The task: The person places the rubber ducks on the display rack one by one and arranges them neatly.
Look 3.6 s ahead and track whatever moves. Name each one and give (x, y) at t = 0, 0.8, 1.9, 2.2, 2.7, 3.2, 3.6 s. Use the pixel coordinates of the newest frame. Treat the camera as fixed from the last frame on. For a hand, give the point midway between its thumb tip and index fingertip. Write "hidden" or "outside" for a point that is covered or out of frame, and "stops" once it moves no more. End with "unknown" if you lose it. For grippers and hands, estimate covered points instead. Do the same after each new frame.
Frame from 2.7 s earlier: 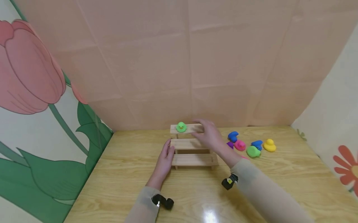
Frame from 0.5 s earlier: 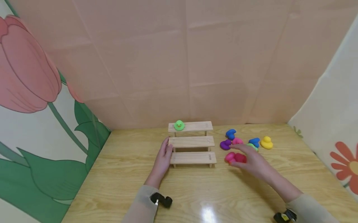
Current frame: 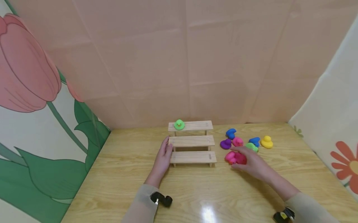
pink rubber duck: (230, 157) (231, 158) (231, 152) (231, 148) (228, 142) (223, 135) (215, 129)
right hand: (237, 157) (236, 157) (237, 152) (237, 147) (234, 141) (228, 134) (220, 128)

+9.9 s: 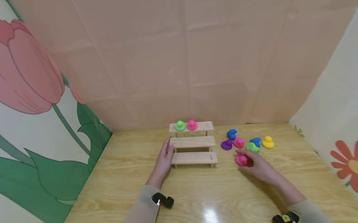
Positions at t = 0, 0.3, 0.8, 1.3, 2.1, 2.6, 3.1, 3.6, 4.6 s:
pink rubber duck: (241, 160) (241, 161) (241, 163) (240, 163) (240, 156) (232, 145) (224, 134) (214, 127) (204, 125)
right hand: (244, 159) (245, 161) (245, 162) (245, 161) (245, 155) (238, 145) (230, 134) (220, 127) (210, 125)

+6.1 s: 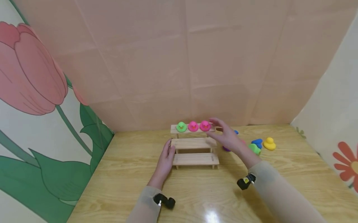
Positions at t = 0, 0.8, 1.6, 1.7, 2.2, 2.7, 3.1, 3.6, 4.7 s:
right hand: (215, 126) (233, 138) (232, 144) (232, 144) (232, 146) (233, 148) (234, 149) (233, 151) (232, 152)

